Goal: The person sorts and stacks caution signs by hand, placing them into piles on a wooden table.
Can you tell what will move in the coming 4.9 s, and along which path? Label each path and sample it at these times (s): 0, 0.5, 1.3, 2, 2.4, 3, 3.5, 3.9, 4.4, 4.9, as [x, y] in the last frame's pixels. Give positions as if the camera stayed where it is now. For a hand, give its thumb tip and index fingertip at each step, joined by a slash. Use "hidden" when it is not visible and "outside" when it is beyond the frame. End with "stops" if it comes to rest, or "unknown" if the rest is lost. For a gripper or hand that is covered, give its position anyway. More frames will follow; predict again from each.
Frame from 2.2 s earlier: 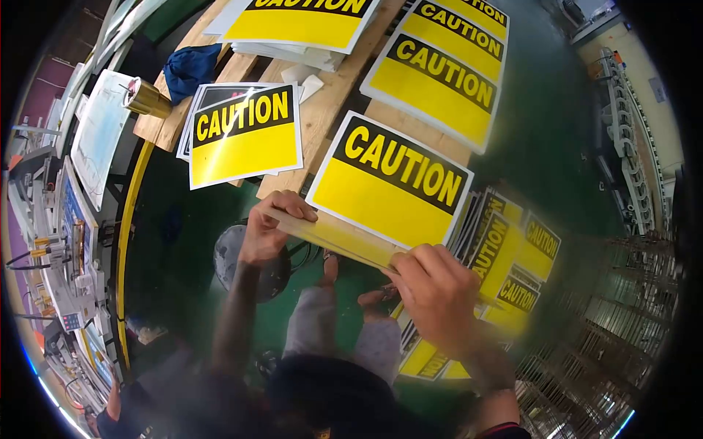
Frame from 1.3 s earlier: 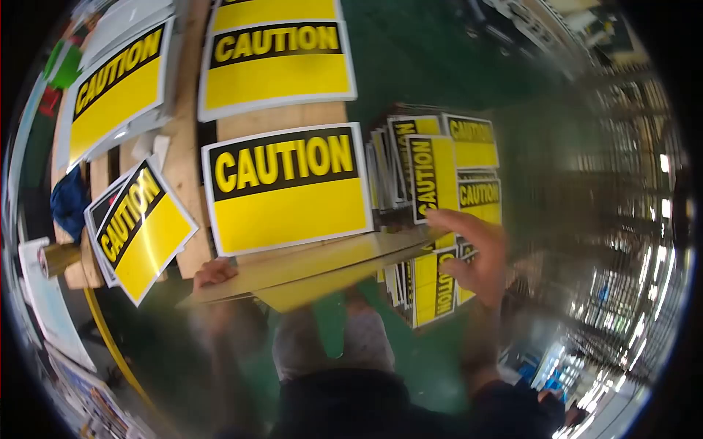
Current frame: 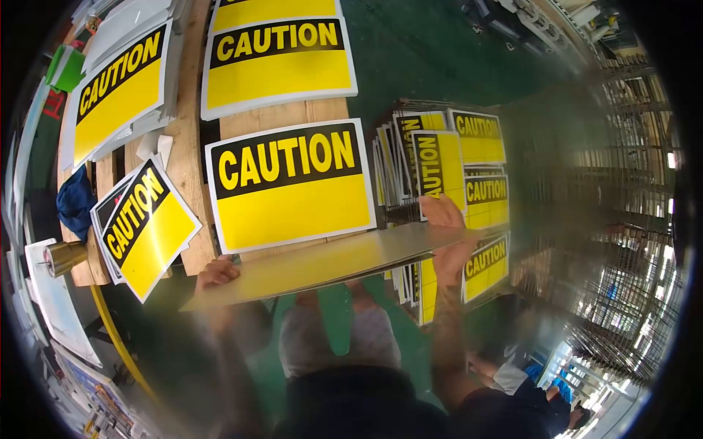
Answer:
bunch of yellow caution signs: [335, 263] [300, 276] [285, 186] [307, 182] stops
bunch of yellow caution signs: [438, 172] [438, 172] [438, 172] [438, 172] [438, 172] [438, 172] [438, 172] [450, 170] [479, 148] [477, 147]
left hand: [237, 287]/[222, 279] [220, 289]/[216, 272] [237, 197]/[200, 182] [148, 208]/[140, 191] [126, 311]/[123, 310] [452, 228]/[448, 217] [427, 162]/[416, 149] [445, 157]/[441, 149] [481, 125]/[480, 116] [470, 125]/[470, 114]
right hand: [489, 229]/[445, 194] [389, 267]/[384, 216] [348, 168]/[369, 155] [434, 233]/[441, 232] [421, 266]/[426, 264] [590, 275]/[597, 272] [484, 188]/[490, 185] [471, 174]/[477, 169] [492, 168]/[485, 170] [488, 160]/[487, 166]

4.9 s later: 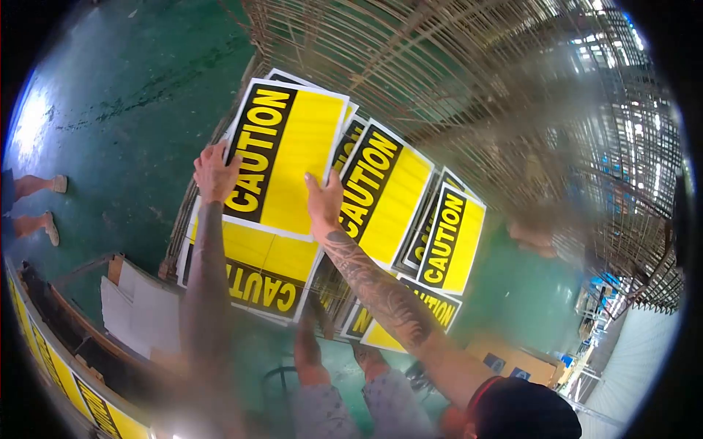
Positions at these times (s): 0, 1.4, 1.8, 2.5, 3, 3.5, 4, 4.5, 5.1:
bunch of yellow caution signs: [283, 157] [440, 252] [466, 244] [484, 267] [454, 318] [423, 303] [419, 350] outside outside
left hand: [237, 158]/[224, 141] [419, 278]/[407, 264] [452, 260]/[445, 241] [418, 319]/[429, 299] [414, 308]/[403, 299] [400, 326]/[391, 302] [399, 416]/[390, 393] unknown
right hand: [309, 174]/[322, 169] [466, 270]/[467, 265] [481, 260]/[479, 255] [501, 290]/[498, 284] [464, 348]/[459, 340] [443, 325]/[442, 317] [463, 319]/[481, 282] outside outside

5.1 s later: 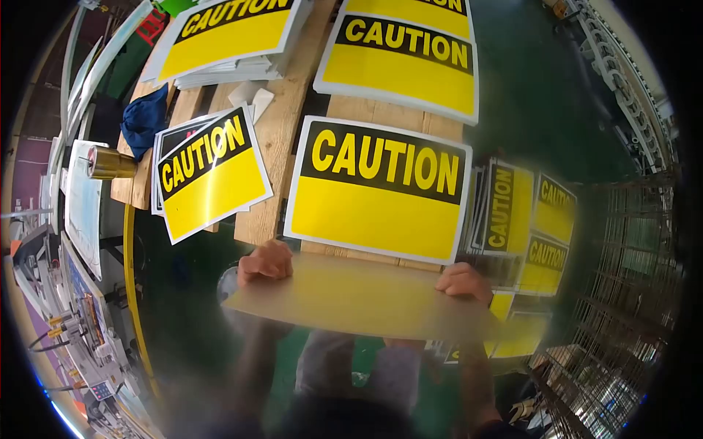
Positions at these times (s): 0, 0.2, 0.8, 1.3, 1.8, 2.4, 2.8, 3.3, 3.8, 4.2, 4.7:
bunch of yellow caution signs: [362, 299] [369, 290] [385, 190] [383, 185] stops
bunch of yellow caution signs: hidden hidden hidden hidden [482, 325] [482, 325] [505, 331] [511, 341] [511, 335] [534, 277] [541, 247]
wire rack shelf: hidden hidden hidden hidden [506, 268] [595, 349] hidden hidden hidden hidden hidden
left hand: [262, 284]/[274, 274] [264, 271]/[274, 259] [321, 184]/[287, 158] [324, 175]/[293, 147] [285, 164]/[270, 146] [485, 310]/[497, 293] [515, 320]/[516, 313] [530, 323]/[536, 315] [533, 312]/[539, 302] [547, 255]/[551, 244] [559, 223]/[563, 216]
right hand: [443, 301]/[449, 288] [446, 289]/[458, 282] [446, 210]/[483, 193] [437, 202]/[476, 185] [482, 282]/[494, 284] [602, 344]/[617, 340] [555, 350]/[567, 347] [521, 355]/[517, 358] [522, 351]/[518, 351] [540, 293]/[534, 297] [547, 270]/[546, 269]

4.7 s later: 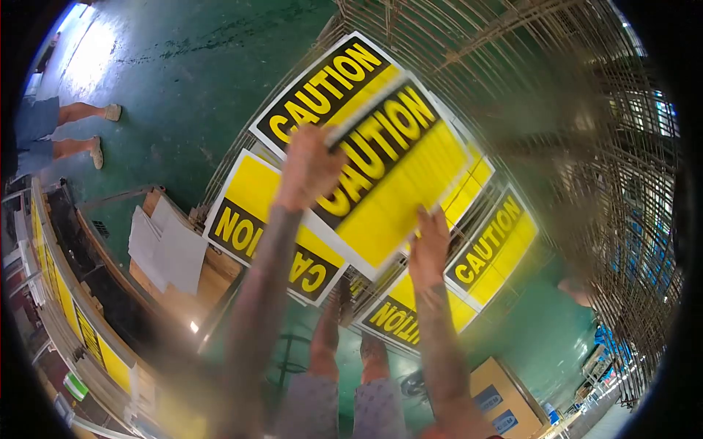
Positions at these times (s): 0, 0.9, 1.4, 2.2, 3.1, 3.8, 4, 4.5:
bunch of yellow caution signs: [387, 176] [352, 156] [273, 226] [276, 250] outside outside outside [186, 437]
left hand: [341, 153]/[336, 127] [280, 159]/[259, 129] [285, 281]/[264, 280] [264, 299]/[251, 294] outside outside outside outside/[176, 437]
right hand: [423, 212]/[424, 203] [392, 200]/[394, 183] [306, 218]/[308, 181] [309, 234]/[321, 211] outside outside outside outside/[207, 436]

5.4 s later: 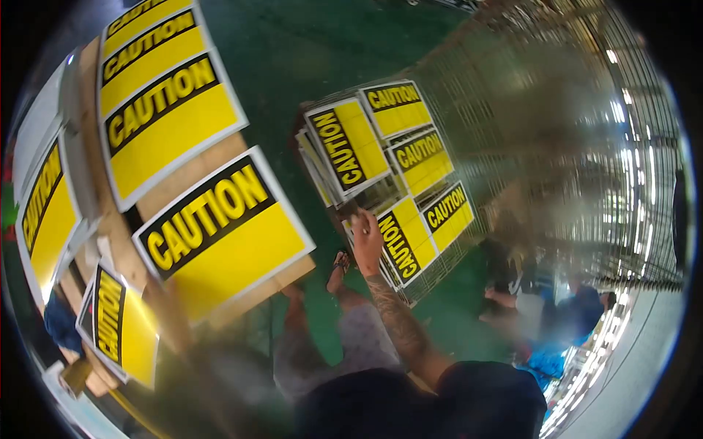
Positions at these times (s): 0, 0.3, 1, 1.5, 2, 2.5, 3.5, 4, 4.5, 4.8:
bunch of yellow caution signs: hidden hidden [417, 233] [446, 234] [456, 218] [423, 163] [401, 113] [373, 134] [359, 139] [363, 157]
wire rack shelf: [395, 187] [399, 182] [530, 179] hidden hidden hidden hidden hidden hidden hidden
left hand: [171, 282]/[151, 274] [192, 317]/[188, 305] [388, 226]/[387, 208] [446, 212]/[442, 205] [447, 207]/[447, 195] [416, 150]/[412, 138] [394, 94]/[393, 89] [367, 158]/[351, 150] [344, 157]/[327, 154] [348, 168]/[321, 166]
right hand: [355, 219]/[362, 209] [372, 245]/[380, 239] [496, 224]/[504, 212] [459, 242]/[455, 246] [460, 232]/[461, 235] [436, 174]/[439, 183] [415, 127]/[414, 129] [390, 139]/[392, 136] [369, 141]/[381, 131] [386, 149]/[393, 141]

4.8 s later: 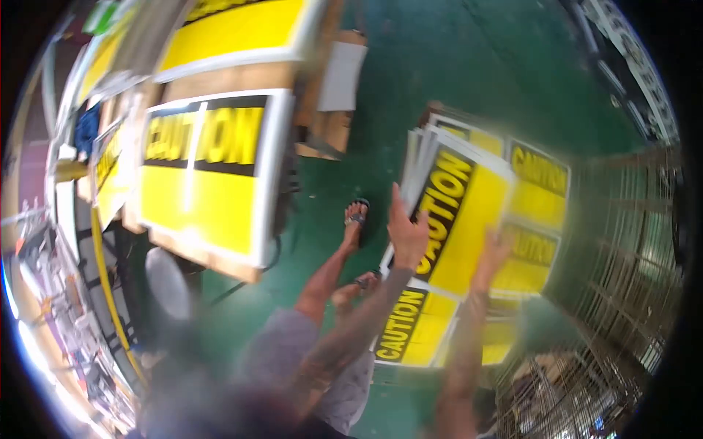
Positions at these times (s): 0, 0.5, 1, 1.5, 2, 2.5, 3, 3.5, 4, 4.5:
bunch of yellow caution signs: [453, 214] [102, 368] [118, 316] [119, 221] [147, 168] [166, 169] [218, 185] stops
yellow caution sign: hidden hidden hidden hidden hidden hidden hidden [425, 340] [429, 342] [465, 352]
wire rack shelf: hidden hidden hidden hidden hidden [369, 322] [476, 296] outside hidden hidden
left hand: [424, 211]/[394, 183] [94, 333]/[89, 284] [119, 271]/[126, 256] [108, 259]/[114, 230] [135, 173]/[125, 155] [157, 167]/[146, 144] [224, 201]/[225, 179] [403, 319]/[417, 301] [403, 316]/[413, 304] [494, 347]/[495, 337]
right hand: [489, 227]/[505, 225] [176, 424]/[163, 388] [137, 317]/[131, 297] [172, 308]/[223, 271] [226, 227]/[257, 212] [228, 224]/[255, 211] [374, 312]/[393, 315] outside [484, 395]/[505, 392] [470, 371]/[472, 371]

